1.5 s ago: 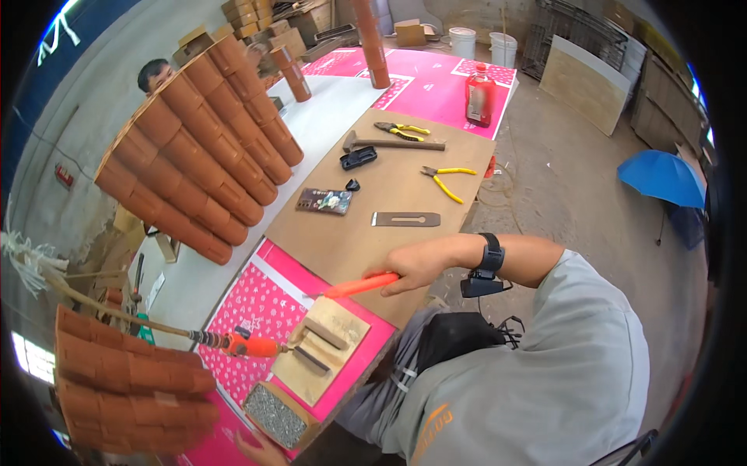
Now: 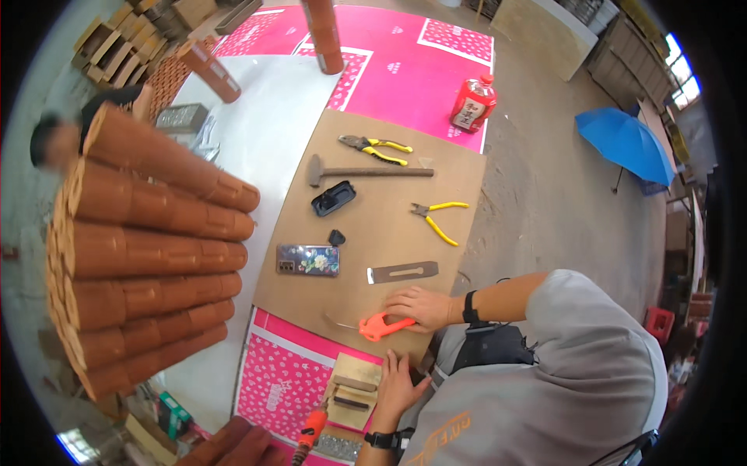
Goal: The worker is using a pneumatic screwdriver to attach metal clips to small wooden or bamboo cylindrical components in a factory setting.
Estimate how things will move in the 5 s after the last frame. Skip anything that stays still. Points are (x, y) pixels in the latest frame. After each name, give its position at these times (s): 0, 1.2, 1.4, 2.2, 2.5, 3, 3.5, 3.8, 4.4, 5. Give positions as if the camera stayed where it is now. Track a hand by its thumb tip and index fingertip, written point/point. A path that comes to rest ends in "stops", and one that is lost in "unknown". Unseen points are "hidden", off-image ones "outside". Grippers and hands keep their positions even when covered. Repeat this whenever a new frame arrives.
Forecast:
orange air blow gun: (381, 326) (358, 362) (365, 377) (334, 330) (345, 312) (354, 313) stops
hammer: (362, 172) (362, 172) (362, 172) (368, 172) (401, 172) (418, 184) (418, 193) (423, 194) (488, 194) (547, 265)
yellow and black combination pliers: (373, 147) (373, 147) (373, 147) (372, 162) (420, 171) (430, 185) (430, 203) (435, 218) (481, 212) (539, 279)
left hand: (429, 380)/(404, 355) (370, 352)/(381, 349) (382, 369)/(391, 367) (347, 330)/(355, 329) (362, 319)/(362, 317) (383, 338)/(376, 333) (386, 327)/(383, 322) (359, 272)/(343, 256) (347, 219)/(340, 202) (347, 224)/(324, 195)
right hand: (408, 328)/(387, 312) (386, 213)/(375, 174) (379, 182)/(371, 142) (392, 177)/(390, 168) (431, 185)/(429, 177) (445, 205)/(444, 185) (442, 221)/(444, 202) (437, 222)/(444, 211) (485, 219)/(486, 228) (538, 281)/(536, 288)

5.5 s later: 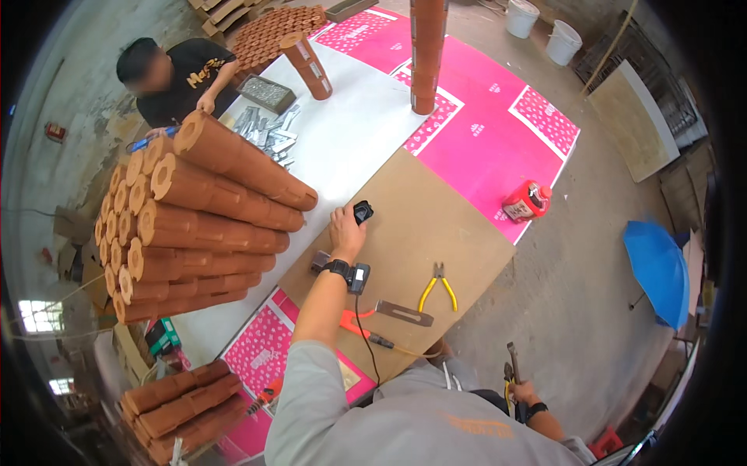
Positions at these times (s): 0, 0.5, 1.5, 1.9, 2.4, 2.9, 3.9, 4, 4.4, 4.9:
hammer: (516, 370) (510, 354) (502, 329) (532, 351) (562, 396) (573, 348) (518, 155) (521, 157) stops
yellow and black combination pliers: (508, 383) (505, 367) hidden hidden (558, 404) (563, 345) (528, 159) stops
black plastic case: (361, 212) (341, 249) (292, 349) (443, 274) (503, 191) stops
left hand: (364, 224)/(353, 208) (355, 256)/(340, 239) (314, 340)/(293, 330) (425, 277)/(408, 259) (475, 206)/(466, 187) (467, 243)/(452, 218) (393, 367)/(370, 374) (381, 373)/(361, 381) (364, 360)/(348, 367) (349, 347)/(335, 354)
right hand: (508, 387)/(510, 392) (509, 371)/(514, 376) (509, 343)/(515, 340) (525, 367)/(528, 368) (541, 416)/(541, 416) (566, 368)/(570, 370) (530, 181)/(530, 161) (535, 187)/(533, 164) (520, 228)/(516, 195) (521, 221)/(525, 200)

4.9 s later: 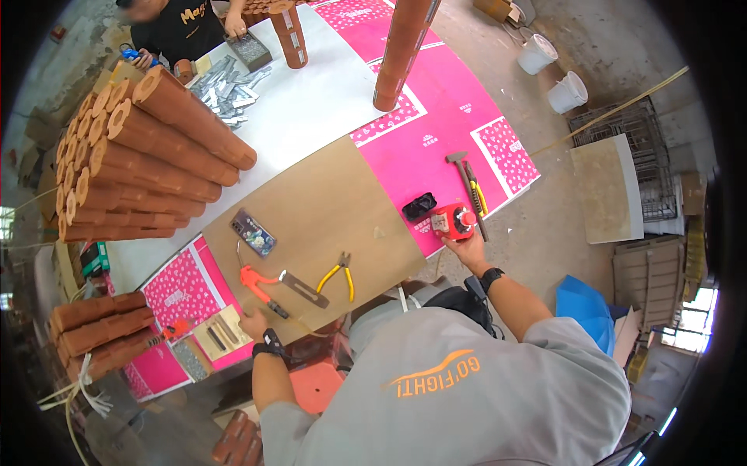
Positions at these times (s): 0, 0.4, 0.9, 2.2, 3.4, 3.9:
orange air blow gun: (254, 284) (254, 284) (260, 284) (289, 268) stops
red plastic bottle: (453, 223) (468, 214) stops
brown cardboard sheet: (315, 235) (315, 235) (314, 243) (344, 234) stops
smartphone in patterned case: (253, 233) (253, 233) (260, 230) (290, 214) stops
yellow-handled cutters: (340, 273) (340, 273) (348, 271) (381, 260) stops
flat slotted metal blade: (303, 289) (303, 289) (309, 288) (339, 275) stops
left hand: (255, 307)/(242, 310) (253, 303)/(240, 307) (260, 300)/(247, 305) (241, 283)/(231, 283) (297, 310)/(290, 309) (325, 343)/(315, 346)
right hand: (443, 241)/(456, 223) (460, 239)/(472, 227) (424, 258)/(426, 241) (459, 268)/(463, 247) (455, 265)/(455, 263) (455, 259)/(450, 254)

